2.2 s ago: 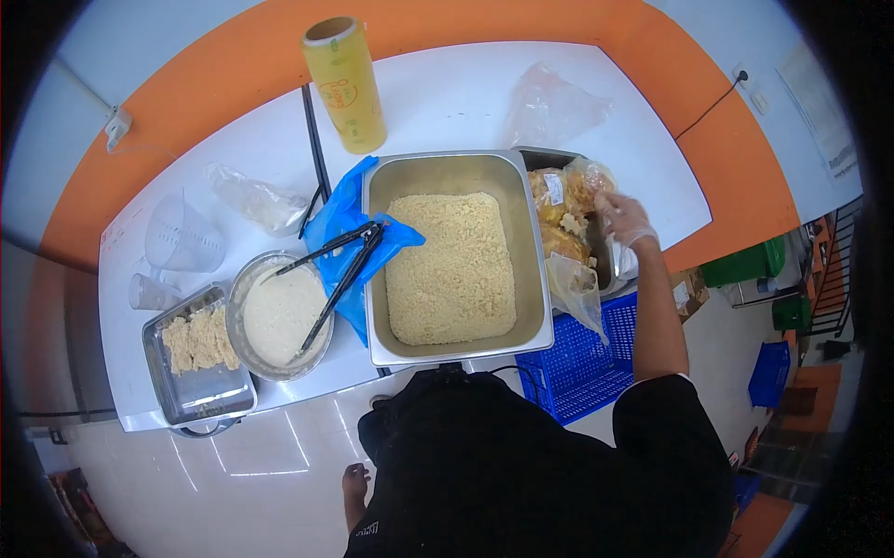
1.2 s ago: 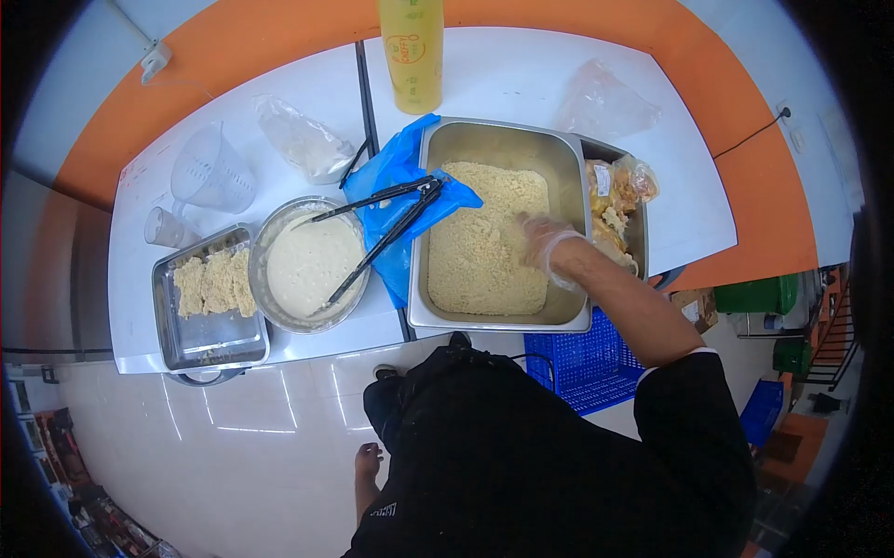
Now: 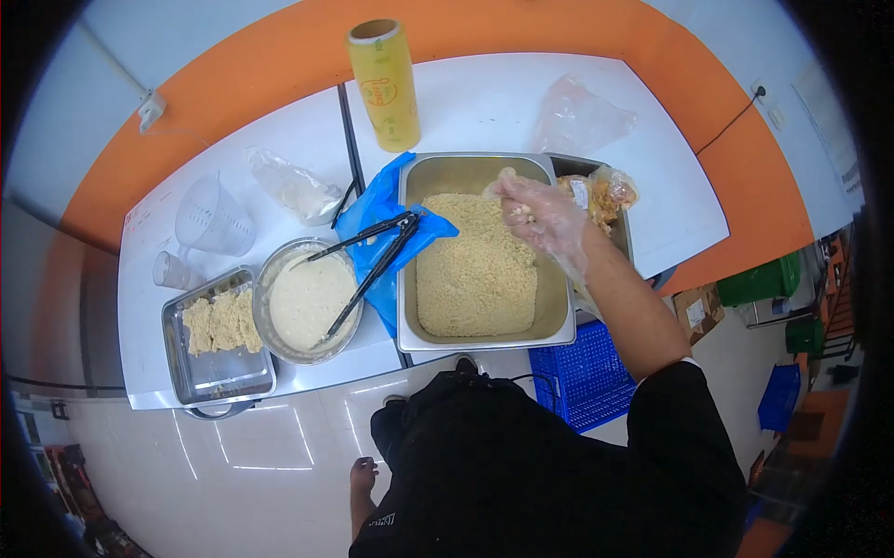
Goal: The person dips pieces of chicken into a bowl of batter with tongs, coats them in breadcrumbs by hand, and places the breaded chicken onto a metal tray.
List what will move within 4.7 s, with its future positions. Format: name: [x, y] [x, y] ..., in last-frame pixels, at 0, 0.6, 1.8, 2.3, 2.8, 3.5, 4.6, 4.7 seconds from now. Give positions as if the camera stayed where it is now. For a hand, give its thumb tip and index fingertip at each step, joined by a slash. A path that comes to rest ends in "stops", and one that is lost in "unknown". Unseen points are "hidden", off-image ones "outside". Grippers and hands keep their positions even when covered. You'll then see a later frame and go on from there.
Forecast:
clump of breadcrumbs: [522, 215] [507, 224] hidden [554, 191] hidden hidden hidden hidden
left hand: [371, 459]/[371, 459] [377, 465]/[376, 464] [390, 471]/[388, 470] [386, 469]/[385, 470] [381, 460]/[382, 461] [395, 472]/[396, 473] [385, 470]/[386, 471] [385, 470]/[385, 470]
right hand: [508, 174]/[498, 194] [504, 176]/[505, 214] [486, 233]/[485, 228] [550, 190]/[545, 184] [574, 232]/[562, 210] [505, 260]/[498, 229] [498, 254]/[491, 245] [498, 264]/[494, 255]

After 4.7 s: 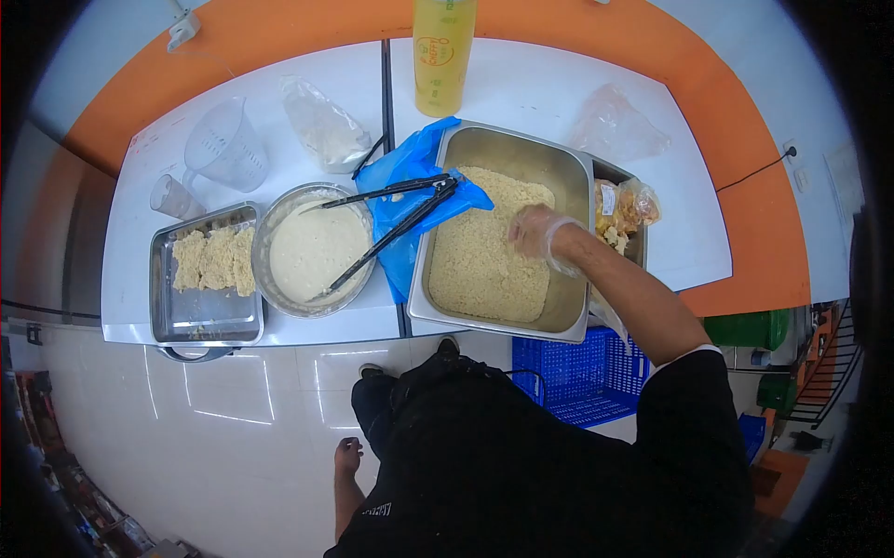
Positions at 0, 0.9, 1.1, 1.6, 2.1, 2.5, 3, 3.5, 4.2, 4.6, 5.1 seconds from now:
clump of breadcrumbs: hidden [548, 231] [582, 204] hidden hidden hidden hidden hidden hidden hidden hidden
right hand: [522, 248]/[519, 239] [550, 214]/[538, 220] [580, 173]/[572, 199] [546, 177]/[534, 186] [636, 214]/[635, 205] [664, 202]/[657, 194] [505, 246]/[511, 226] [526, 201]/[516, 186] [498, 174]/[507, 182] [552, 140]/[542, 144] [539, 158]/[534, 173]

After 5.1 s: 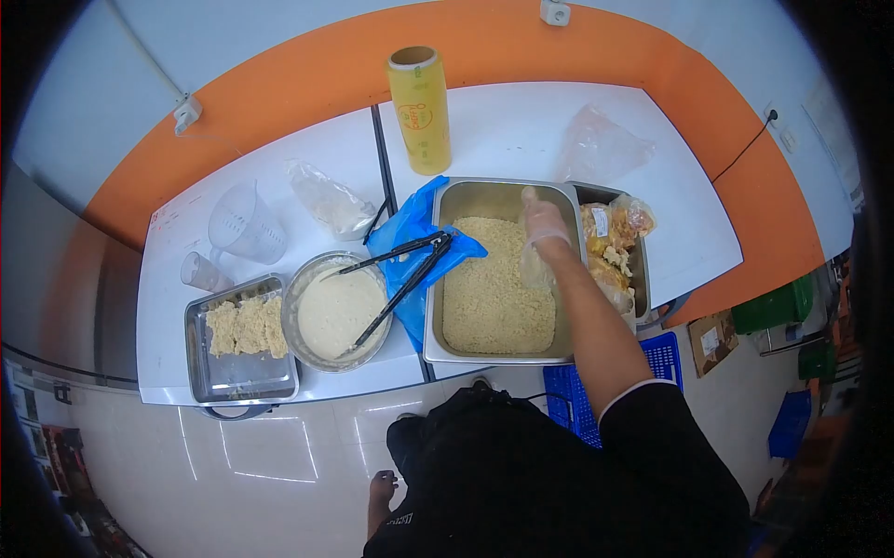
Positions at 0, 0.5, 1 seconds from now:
right hand: [524, 198]/[524, 213] [504, 233]/[511, 241] [527, 206]/[518, 230]

